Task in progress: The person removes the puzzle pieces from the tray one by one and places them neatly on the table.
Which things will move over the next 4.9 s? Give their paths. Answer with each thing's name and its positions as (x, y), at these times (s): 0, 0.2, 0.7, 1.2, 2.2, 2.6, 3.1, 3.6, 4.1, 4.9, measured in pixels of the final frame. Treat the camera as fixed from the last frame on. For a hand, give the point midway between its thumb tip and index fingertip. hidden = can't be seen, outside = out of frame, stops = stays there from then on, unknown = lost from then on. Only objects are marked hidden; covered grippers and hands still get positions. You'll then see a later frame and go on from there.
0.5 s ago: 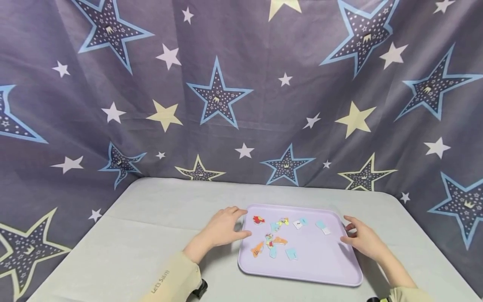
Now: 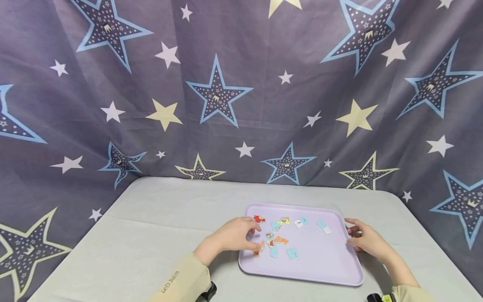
orange puzzle piece: (257, 250) (257, 250) (259, 247) (259, 246) (260, 244) (257, 233) (247, 220) (237, 211) (232, 211) (230, 213)
left hand: (255, 239) (256, 243) (255, 248) (257, 247) (254, 243) (251, 232) (243, 219) (234, 211) (229, 211) (227, 213)

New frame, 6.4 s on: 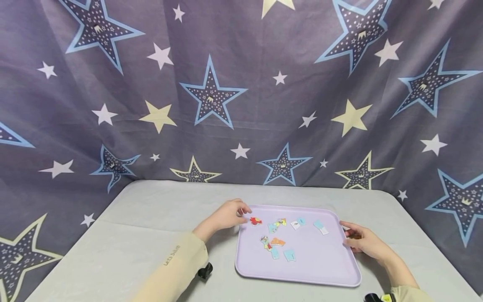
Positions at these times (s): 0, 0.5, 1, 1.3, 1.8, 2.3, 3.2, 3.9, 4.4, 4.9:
red puzzle piece: (256, 221) (256, 221) (256, 221) (257, 222) (256, 222) (247, 213) (217, 210) (207, 216) stops
left hand: (244, 216) (253, 223) (255, 224) (254, 224) (254, 224) (246, 215) (218, 211) (206, 216) stops

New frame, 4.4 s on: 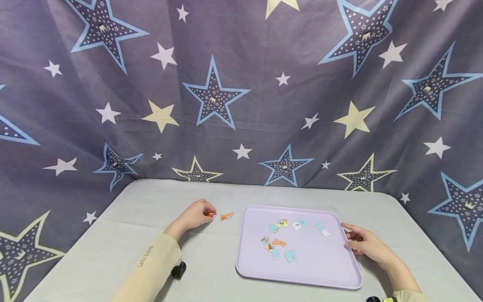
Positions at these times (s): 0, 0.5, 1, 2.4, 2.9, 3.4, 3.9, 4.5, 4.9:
cartoon puzzle piece with blue tab: (271, 247) (271, 247) (271, 247) (271, 247) (271, 247) (272, 247) (272, 249) (270, 248) (262, 238)
left hand: (210, 215) (209, 216) (210, 213) (261, 239) (266, 243) (265, 245) (266, 246) (261, 244) (253, 236)

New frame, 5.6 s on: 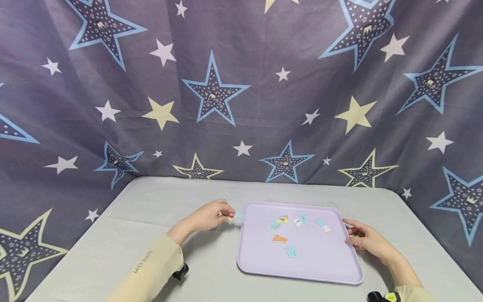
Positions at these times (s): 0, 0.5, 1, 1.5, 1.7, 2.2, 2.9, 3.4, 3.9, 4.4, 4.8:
cartoon puzzle piece with blue tab: (233, 216) (213, 211) (196, 209) (193, 211) stops
left hand: (227, 215) (207, 210) (191, 208) (186, 210) (187, 210) (187, 210) (198, 207) (229, 215) (259, 228) (274, 239) (275, 242)

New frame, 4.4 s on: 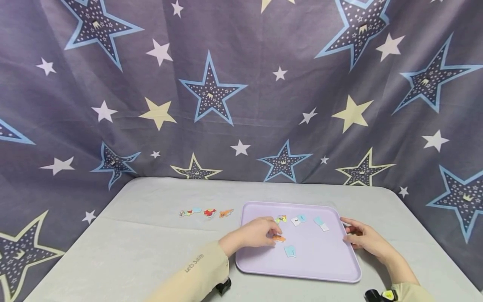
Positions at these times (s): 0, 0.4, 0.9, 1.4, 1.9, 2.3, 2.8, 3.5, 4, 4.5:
orange puzzle piece: (279, 239) (279, 240) (279, 240) (275, 238) (261, 227) (244, 218) (226, 217) (186, 209) (174, 210) (173, 211)
left hand: (272, 239) (274, 241) (272, 241) (267, 238) (256, 227) (240, 219) (221, 217) (182, 210) (170, 210) (170, 210)

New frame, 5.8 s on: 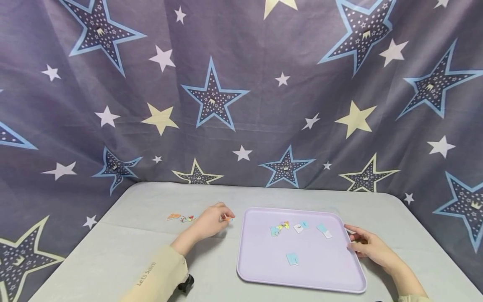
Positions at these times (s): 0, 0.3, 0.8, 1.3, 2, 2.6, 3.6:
light blue puzzle piece: (292, 258) (292, 258) (292, 258) (292, 258) (293, 261) (292, 260) (265, 238)
left hand: (226, 218) (241, 224) (270, 239) (288, 258) (289, 260) (285, 261) (261, 239)

